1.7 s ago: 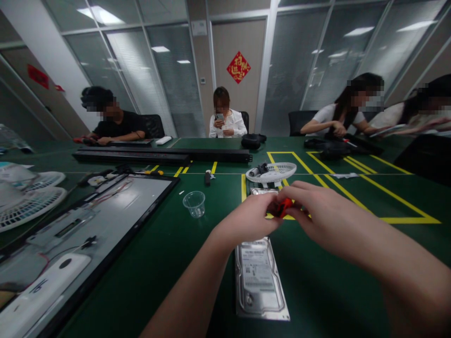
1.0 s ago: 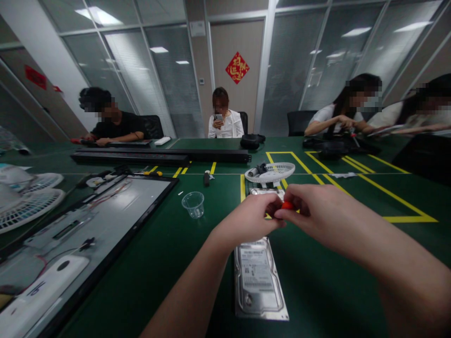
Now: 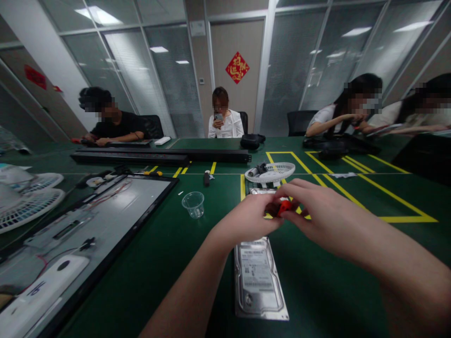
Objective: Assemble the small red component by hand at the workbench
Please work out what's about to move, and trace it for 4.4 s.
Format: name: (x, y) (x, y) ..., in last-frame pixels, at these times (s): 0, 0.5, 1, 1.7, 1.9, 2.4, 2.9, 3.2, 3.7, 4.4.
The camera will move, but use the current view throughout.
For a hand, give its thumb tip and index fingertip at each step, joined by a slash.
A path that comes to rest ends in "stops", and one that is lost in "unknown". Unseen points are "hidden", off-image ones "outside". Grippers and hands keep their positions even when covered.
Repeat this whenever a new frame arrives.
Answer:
left hand: (283, 222)/(289, 215) (284, 220)/(289, 212) (285, 221)/(287, 208) (283, 223)/(286, 214) (282, 223)/(287, 207) (286, 226)/(287, 210) (288, 225)/(288, 209) (283, 221)/(287, 205) (284, 220)/(288, 207) (285, 223)/(287, 213)

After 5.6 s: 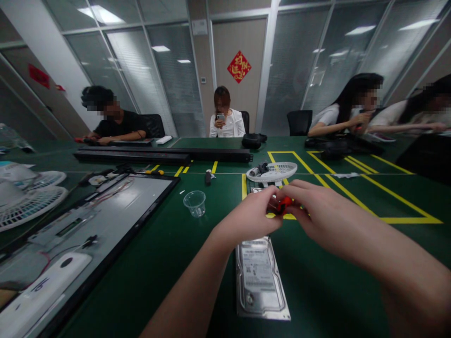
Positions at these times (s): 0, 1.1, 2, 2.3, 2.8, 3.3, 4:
left hand: (286, 220)/(291, 205) (291, 228)/(289, 214) (289, 227)/(289, 214) (285, 221)/(291, 205) (287, 224)/(293, 207) (289, 226)/(292, 208) (286, 225)/(290, 212)
right hand: (293, 206)/(276, 204) (281, 211)/(284, 210) (284, 210)/(285, 208) (293, 207)/(274, 202) (289, 208)/(282, 208) (289, 208)/(281, 208) (281, 213)/(281, 206)

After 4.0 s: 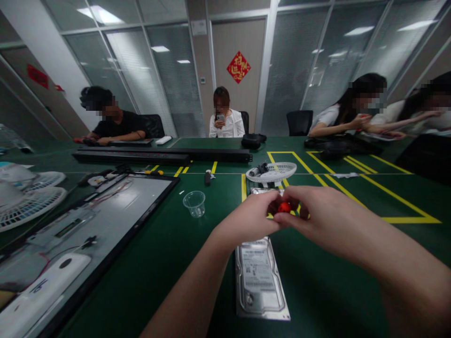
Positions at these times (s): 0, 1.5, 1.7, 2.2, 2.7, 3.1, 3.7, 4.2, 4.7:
right hand: (280, 213)/(280, 206) (290, 210)/(274, 206) (283, 210)/(282, 209) (285, 211)/(285, 209) (283, 210)/(283, 208) (282, 210)/(284, 208) (290, 209)/(275, 203) (291, 209)/(276, 206) (291, 205)/(276, 204)

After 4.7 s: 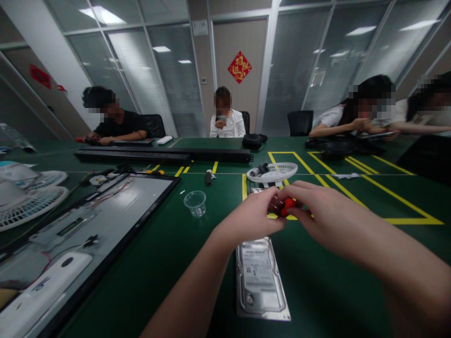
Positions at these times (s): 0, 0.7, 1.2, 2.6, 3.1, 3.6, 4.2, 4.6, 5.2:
left hand: (289, 222)/(292, 207) (290, 225)/(287, 216) (289, 225)/(290, 216) (288, 226)/(289, 215) (286, 224)/(289, 214) (286, 223)/(291, 211) (286, 223)/(292, 207) stops
right hand: (292, 205)/(277, 204) (283, 210)/(286, 209) (282, 211)/(284, 208) (282, 211)/(283, 209) (283, 211)/(281, 208) (285, 211)/(280, 206) (292, 208)/(275, 206) (287, 211)/(277, 206) (291, 206)/(277, 205)

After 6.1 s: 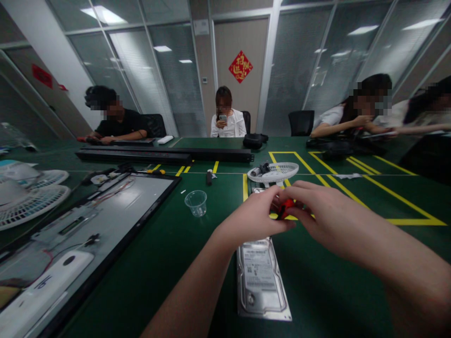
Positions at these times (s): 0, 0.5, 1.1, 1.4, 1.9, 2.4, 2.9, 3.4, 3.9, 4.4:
left hand: (294, 226)/(295, 205) (294, 226)/(296, 209) (290, 226)/(291, 216) (292, 224)/(293, 210) (293, 225)/(294, 211) (293, 225)/(293, 210) (291, 225)/(293, 213) (291, 225)/(291, 213) (291, 226)/(291, 216) (295, 228)/(294, 212)
right hand: (294, 207)/(279, 207) (291, 207)/(284, 208) (284, 210)/(286, 209) (289, 208)/(282, 209) (289, 208)/(283, 208) (286, 209)/(282, 207) (287, 209)/(282, 210) (286, 210)/(284, 209) (284, 211)/(283, 211) (288, 210)/(284, 209)

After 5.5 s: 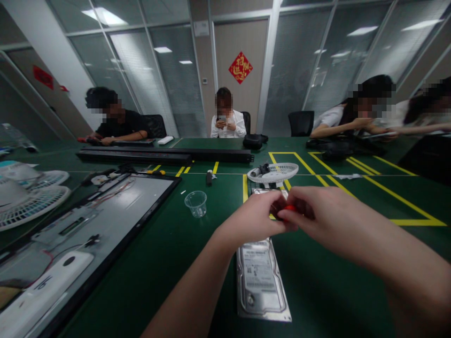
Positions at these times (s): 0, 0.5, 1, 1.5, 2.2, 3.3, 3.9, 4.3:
right hand: (285, 209)/(288, 210) (285, 211)/(287, 211) (285, 211)/(288, 208) (286, 210)/(288, 210) (286, 212)/(282, 207) (293, 211)/(277, 208) stops

